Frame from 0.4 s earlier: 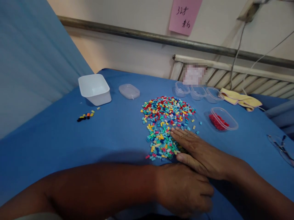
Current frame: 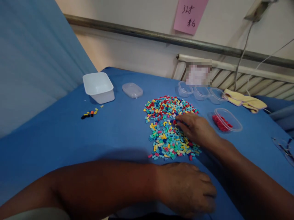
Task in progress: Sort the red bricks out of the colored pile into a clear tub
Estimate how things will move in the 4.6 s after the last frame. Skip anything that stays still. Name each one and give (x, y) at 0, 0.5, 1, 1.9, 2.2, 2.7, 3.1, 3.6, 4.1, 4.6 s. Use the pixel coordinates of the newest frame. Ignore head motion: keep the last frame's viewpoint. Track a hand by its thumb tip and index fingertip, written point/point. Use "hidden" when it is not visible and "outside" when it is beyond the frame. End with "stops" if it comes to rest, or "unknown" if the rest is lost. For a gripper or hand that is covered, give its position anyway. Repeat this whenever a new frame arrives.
small red bricks: (175, 122) (172, 126) (159, 122) (162, 113) (160, 121) (166, 111) (232, 111) hidden hidden hidden
left hand: (200, 213)/(203, 207) (204, 214)/(203, 208) (204, 213)/(205, 211) (206, 213)/(207, 212) (206, 213)/(208, 213) (204, 217)/(204, 211) (199, 214)/(201, 206) (198, 211)/(202, 204) (204, 213)/(203, 205) (201, 213)/(203, 205)
right hand: (177, 124)/(173, 120) (177, 126)/(173, 126) (161, 119)/(159, 121) (167, 114)/(162, 115) (163, 121)/(161, 124) (169, 113)/(168, 113) (232, 112)/(231, 109) (212, 115)/(206, 112) (193, 120)/(184, 118) (195, 121)/(187, 117)

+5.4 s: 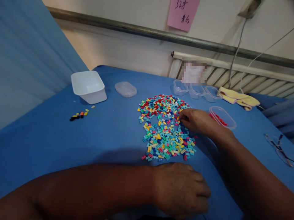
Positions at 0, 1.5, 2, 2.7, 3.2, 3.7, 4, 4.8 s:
small red bricks: (180, 119) (180, 113) (224, 109) hidden hidden hidden hidden hidden
left hand: (194, 215)/(197, 207) (194, 215)/(197, 207) (196, 212)/(196, 205) (198, 214)/(197, 205) (197, 215)/(196, 207) (199, 215)/(197, 209) (200, 213)/(195, 206) (198, 215)/(198, 206)
right hand: (185, 121)/(181, 121) (181, 116)/(180, 118) (223, 110)/(221, 110) (173, 123)/(174, 107) (158, 124)/(160, 107) (148, 131)/(153, 111) (139, 139)/(140, 117) (171, 151)/(164, 132)

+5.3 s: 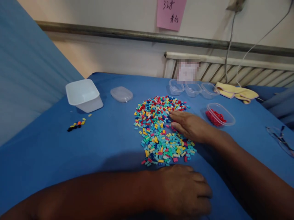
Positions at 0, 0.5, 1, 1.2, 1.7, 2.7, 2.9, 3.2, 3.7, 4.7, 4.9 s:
small red bricks: hidden (176, 121) (176, 121) (176, 121) (176, 123) (168, 131) (167, 131) (165, 135) (175, 129) hidden hidden
left hand: (205, 219)/(202, 208) (202, 218)/(202, 209) (200, 216)/(202, 209) (199, 217)/(202, 208) (199, 217)/(202, 208) (200, 217)/(202, 208) (199, 218)/(202, 209) (200, 218)/(202, 210) (201, 219)/(203, 212) (200, 216)/(201, 208) (200, 216)/(201, 208)
right hand: (172, 126)/(167, 117) (185, 123)/(179, 120) (182, 123)/(177, 119) (181, 122)/(174, 119) (181, 124)/(177, 123) (173, 131)/(167, 133) (174, 131)/(167, 133) (170, 136)/(172, 142) (180, 131)/(179, 132) (182, 117)/(178, 114) (185, 114)/(182, 116)

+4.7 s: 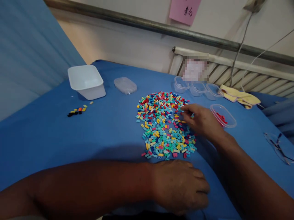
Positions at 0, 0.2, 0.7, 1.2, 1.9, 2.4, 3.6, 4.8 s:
right hand: (184, 114)/(180, 111) (187, 112)/(183, 114) (180, 113)/(179, 114) (178, 113)/(176, 113) (219, 112)/(221, 114) (166, 126)/(162, 111) (169, 116)/(166, 118) (221, 114)/(221, 113)

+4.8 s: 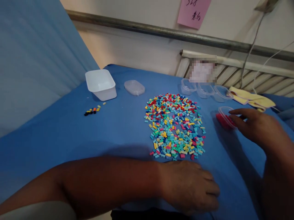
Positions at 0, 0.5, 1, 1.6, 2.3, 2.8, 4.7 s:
left hand: (205, 211)/(204, 205) (207, 211)/(210, 209) stops
right hand: (231, 116)/(230, 115) (166, 112)/(163, 114) (165, 115)/(159, 117) (165, 117)/(163, 118) (161, 122)/(158, 123) (165, 119)/(161, 118) (204, 124)/(196, 119)

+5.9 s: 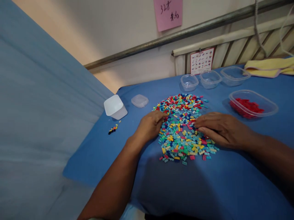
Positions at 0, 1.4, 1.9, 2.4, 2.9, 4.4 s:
small red brick: (165, 117) (166, 114) (189, 120) (191, 121) (252, 91) hidden
left hand: (164, 119)/(168, 118) (166, 117)/(167, 117) (189, 120)/(186, 119) (187, 124)/(192, 121) (184, 128)/(193, 122) outside
right hand: (201, 131)/(193, 131) (193, 122)/(190, 122) (188, 122)/(185, 118) (189, 121)/(189, 118) (256, 91)/(249, 86) (165, 127)/(161, 118)

